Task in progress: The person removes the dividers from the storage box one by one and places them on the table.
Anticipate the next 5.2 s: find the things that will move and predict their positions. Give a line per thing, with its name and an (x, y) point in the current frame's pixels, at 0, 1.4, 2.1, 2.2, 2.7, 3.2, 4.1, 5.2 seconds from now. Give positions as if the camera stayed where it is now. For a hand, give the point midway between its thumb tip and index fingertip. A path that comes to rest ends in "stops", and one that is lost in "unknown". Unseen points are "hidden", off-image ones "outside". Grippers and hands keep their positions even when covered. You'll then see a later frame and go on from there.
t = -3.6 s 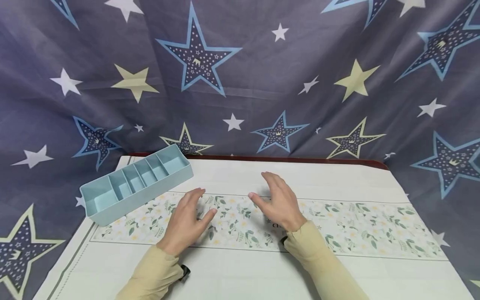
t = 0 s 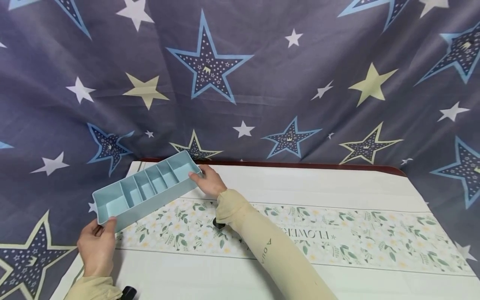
light blue storage box: (148, 192) (149, 194) (155, 194) (157, 194) (164, 193) (170, 192) (181, 192) (194, 191)
light blue plastic divider: (172, 172) (174, 175) (180, 176) (181, 176) (189, 176) (195, 176) (205, 177) (219, 179)
left hand: (101, 217) (97, 219) (103, 216) (105, 215) (110, 212) (117, 210) (128, 207) (142, 202)
right hand: (189, 168) (193, 172) (199, 175) (201, 175) (207, 176) (212, 177) (222, 181) (236, 183)

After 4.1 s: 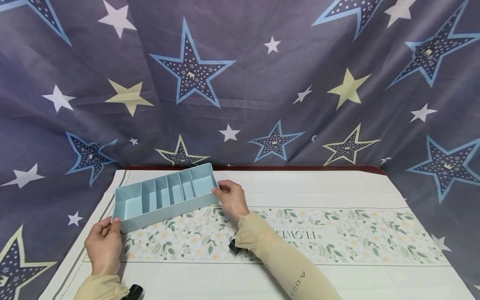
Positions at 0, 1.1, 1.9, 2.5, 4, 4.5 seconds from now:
light blue storage box: (167, 198) (181, 197) (189, 196) (195, 196) (212, 194) (217, 194)
light blue plastic divider: (192, 182) (206, 184) (214, 185) (220, 185) (236, 185) (240, 185)
left hand: (111, 217) (127, 211) (136, 209) (142, 207) (160, 203) (164, 202)
right hand: (210, 185) (223, 187) (231, 189) (236, 190) (253, 191) (256, 192)

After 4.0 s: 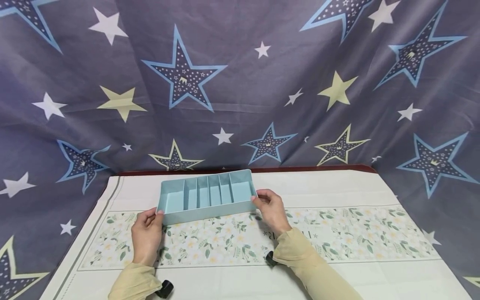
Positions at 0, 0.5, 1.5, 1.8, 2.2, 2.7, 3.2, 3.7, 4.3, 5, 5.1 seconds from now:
light blue storage box: (208, 197) (212, 197) (220, 196) (224, 196) (227, 196) (231, 196) (235, 196) (237, 195) stops
light blue plastic divider: (231, 187) (235, 187) (243, 187) (247, 187) (250, 188) (253, 188) (256, 188) (259, 188) stops
left hand: (155, 208) (159, 207) (168, 204) (171, 204) (175, 203) (179, 203) (183, 202) (186, 201) stops
right hand: (248, 193) (251, 194) (260, 195) (263, 195) (267, 195) (269, 195) (273, 196) (276, 196) stops

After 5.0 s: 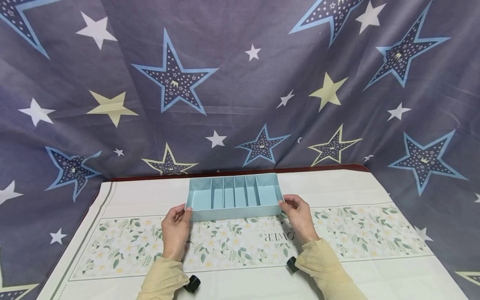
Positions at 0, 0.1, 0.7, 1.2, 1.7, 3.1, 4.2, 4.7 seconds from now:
light blue storage box: (235, 197) (236, 197) (238, 197) (242, 196) (246, 196) stops
light blue plastic divider: (257, 190) (257, 190) (260, 190) (264, 189) (267, 189) stops
left hand: (183, 205) (184, 205) (186, 203) (191, 202) (194, 202) stops
right hand: (275, 198) (275, 198) (278, 197) (283, 196) (287, 196) stops

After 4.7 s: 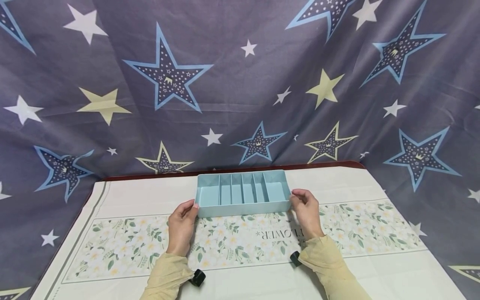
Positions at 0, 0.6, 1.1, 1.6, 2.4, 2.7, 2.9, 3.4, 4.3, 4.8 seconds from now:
right hand: (286, 191) (287, 189) (283, 189) (279, 189) (266, 184) (263, 185) (262, 185) stops

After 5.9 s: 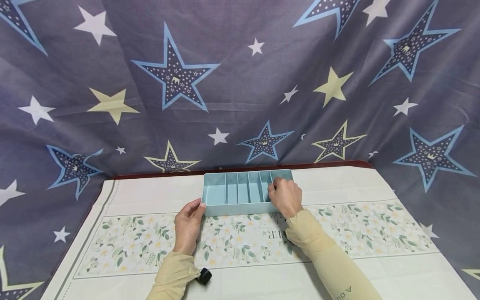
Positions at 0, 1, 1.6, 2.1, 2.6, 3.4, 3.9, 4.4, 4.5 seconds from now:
light blue plastic divider: (270, 181) (271, 179) (272, 176) (272, 173) (271, 168) (266, 188) (259, 203) (246, 224) (243, 228)
right hand: (268, 187) (268, 185) (270, 182) (270, 177) (269, 173) (267, 182) (260, 197) (247, 217) (244, 219)

